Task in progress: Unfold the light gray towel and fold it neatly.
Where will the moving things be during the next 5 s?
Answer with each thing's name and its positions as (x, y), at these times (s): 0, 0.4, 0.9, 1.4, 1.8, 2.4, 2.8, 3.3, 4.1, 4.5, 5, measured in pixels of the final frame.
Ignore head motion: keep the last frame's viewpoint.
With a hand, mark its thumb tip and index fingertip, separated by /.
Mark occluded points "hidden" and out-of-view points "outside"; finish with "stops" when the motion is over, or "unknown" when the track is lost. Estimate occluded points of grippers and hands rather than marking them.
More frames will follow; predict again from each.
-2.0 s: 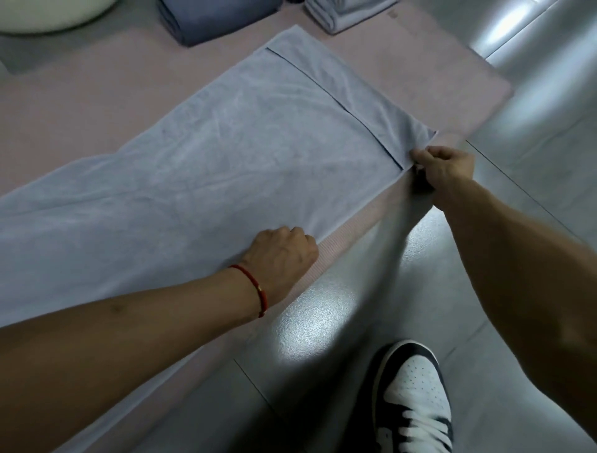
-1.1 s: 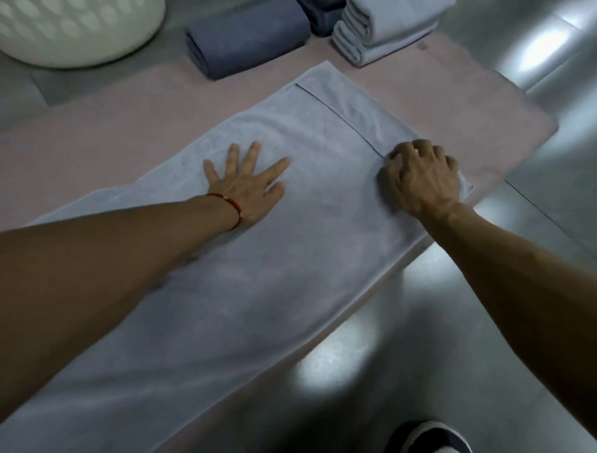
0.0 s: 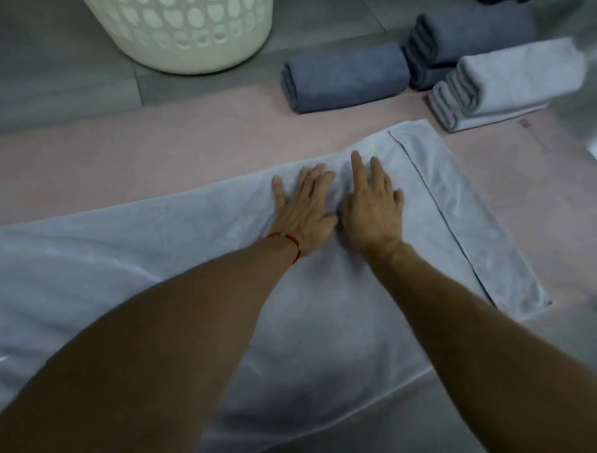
light gray towel with logo: (280, 313) (197, 308) (193, 324) (192, 302) (209, 307) (160, 330) (223, 317) (305, 312) (380, 271) (385, 271) (387, 255)
left hand: (329, 213)/(330, 173) (139, 211)/(153, 191) (133, 212)/(126, 208) (94, 207)/(88, 185) outside outside outside (134, 250)/(144, 245) (388, 144)/(390, 143) (393, 155)/(389, 151) (438, 106)/(431, 102)
right hand: (344, 201)/(357, 160) (243, 319)/(253, 271) (234, 327)/(250, 280) (175, 377)/(182, 316) (84, 449)/(93, 378) outside (77, 352)/(91, 362) (440, 258)/(447, 279) (567, 302)/(552, 303) (568, 299)/(557, 297) (546, 290)/(544, 287)

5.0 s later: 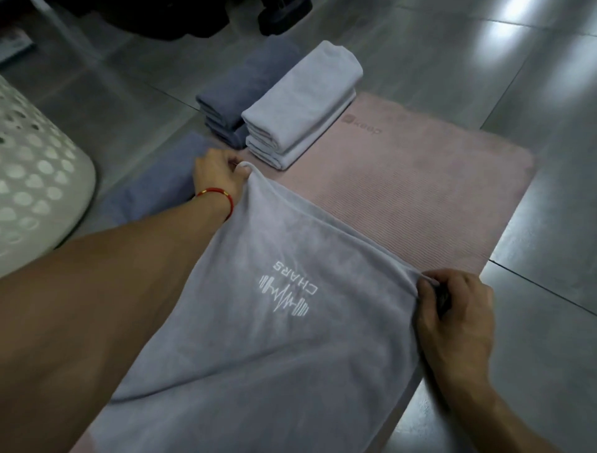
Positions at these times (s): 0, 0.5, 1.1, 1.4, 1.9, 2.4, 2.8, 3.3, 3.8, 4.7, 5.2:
light gray towel with logo: (266, 341) (260, 344) (234, 402) outside hidden outside outside outside outside outside hidden
left hand: (246, 165)/(242, 162) (257, 181)/(253, 180) (51, 273)/(58, 258) outside unknown
right hand: (428, 284)/(424, 282) (424, 285)/(426, 278) (441, 304)/(421, 300) (87, 162)/(102, 170) unknown

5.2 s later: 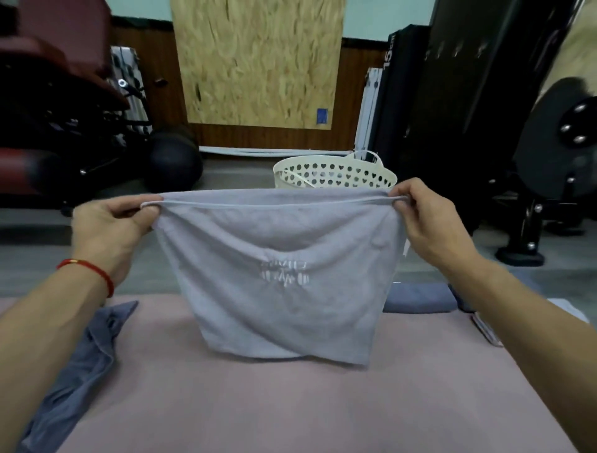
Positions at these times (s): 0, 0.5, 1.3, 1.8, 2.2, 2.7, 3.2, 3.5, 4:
light gray towel with logo: (285, 276) (289, 306) (295, 380) (298, 415) (301, 441) (298, 445) outside outside (301, 414)
left hand: (156, 206)/(158, 192) (162, 212)/(163, 195) (176, 440)/(186, 432) outside outside (228, 345)/(220, 346) (215, 452)/(210, 448) (222, 385)/(218, 408) (224, 301)/(226, 302)
right hand: (399, 202)/(392, 196) (406, 199)/(398, 200) (390, 411)/(395, 415) outside (382, 439)/(406, 443) (350, 339)/(353, 339) (360, 363)/(358, 358) (366, 371)/(371, 383) (364, 303)/(365, 303)

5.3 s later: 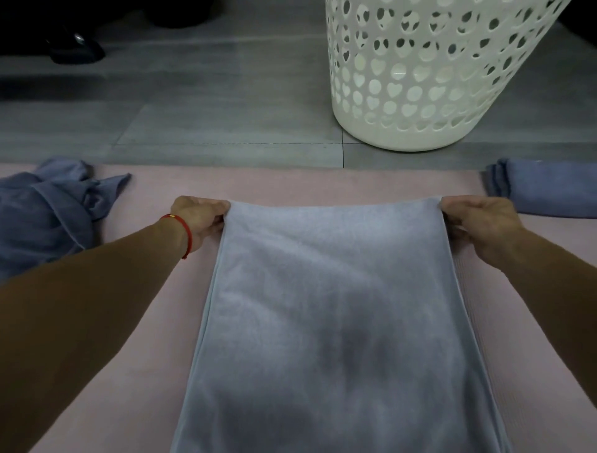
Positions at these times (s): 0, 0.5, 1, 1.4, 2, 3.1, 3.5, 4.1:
light gray towel with logo: (336, 327) (337, 323) (337, 334) (337, 330) (325, 375) (335, 399) (325, 387) (325, 385)
left hand: (229, 206)/(228, 208) (228, 208)/(227, 210) (237, 217)/(235, 210) (231, 180)/(228, 170) (162, 311)/(178, 290) (208, 441)/(224, 381) (297, 359)/(305, 315) (277, 335)/(271, 291)
right hand: (440, 200)/(438, 205) (434, 219)/(440, 210) (442, 213)/(435, 198) (455, 183)/(459, 180) (530, 358)/(522, 349) (465, 439)/(470, 371) (356, 359)/(360, 306) (429, 356)/(489, 330)

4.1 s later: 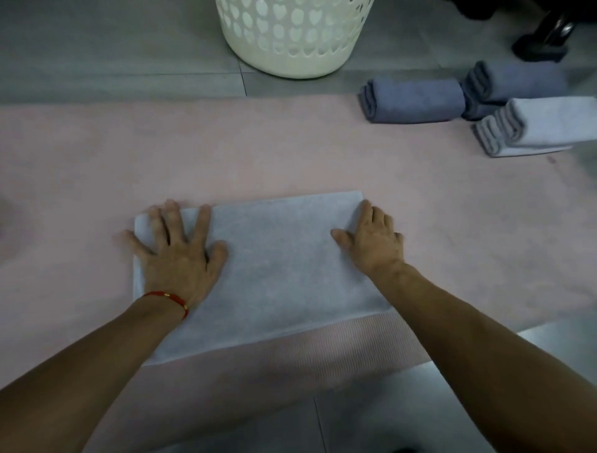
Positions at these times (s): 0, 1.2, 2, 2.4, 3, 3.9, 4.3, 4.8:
light gray towel with logo: (266, 271) (247, 278) (201, 286) (204, 279) (243, 264) (306, 285) (304, 280) (300, 273)
left hand: (219, 240)/(203, 209) (207, 328)/(215, 282) (133, 320)/(139, 297) (154, 311)/(145, 300) (196, 269)/(180, 258) (299, 300)/(299, 257) (311, 362)/(299, 297) (252, 338)/(273, 310)
right hand: (335, 227)/(370, 202) (292, 215)/(306, 204) (242, 259)/(259, 225) (219, 225)/(245, 233) (286, 234)/(296, 227) (313, 274)/(305, 232) (371, 344)/(328, 284) (362, 314)/(341, 290)

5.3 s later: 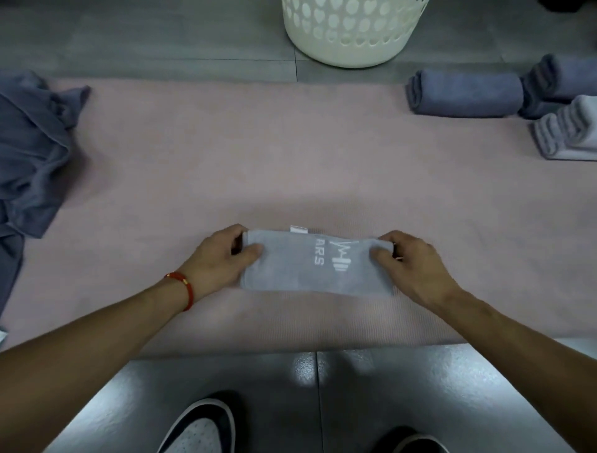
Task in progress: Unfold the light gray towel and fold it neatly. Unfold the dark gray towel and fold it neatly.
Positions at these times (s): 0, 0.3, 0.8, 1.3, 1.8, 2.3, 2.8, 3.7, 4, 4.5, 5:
light gray towel with logo: (317, 263) (307, 256) (303, 256) (305, 260) (333, 253) (428, 171) (436, 148) (446, 148) (448, 146) (448, 146) hidden
dark gray towel: (23, 173) (23, 173) (23, 173) (23, 173) (23, 173) (23, 173) (23, 173) (23, 173) (23, 173) (23, 173) outside
left hand: (263, 246)/(256, 250) (263, 227)/(250, 241) (274, 237)/(260, 245) (285, 251)/(259, 244) (323, 243)/(309, 236) (434, 141)/(421, 148) (459, 121)/(447, 124) (468, 149)/(474, 122) (414, 195)/(442, 152) (120, 236)/(118, 184) (54, 198)/(56, 187)
right hand: (374, 246)/(372, 250) (365, 235)/(378, 220) (321, 255)/(318, 231) (360, 247)/(376, 256) (399, 227)/(407, 234) (536, 140)/(529, 146) (534, 128)/(561, 119) (478, 157)/(494, 132) (458, 192)/(478, 153) (223, 229)/(183, 182) (92, 255)/(81, 223)

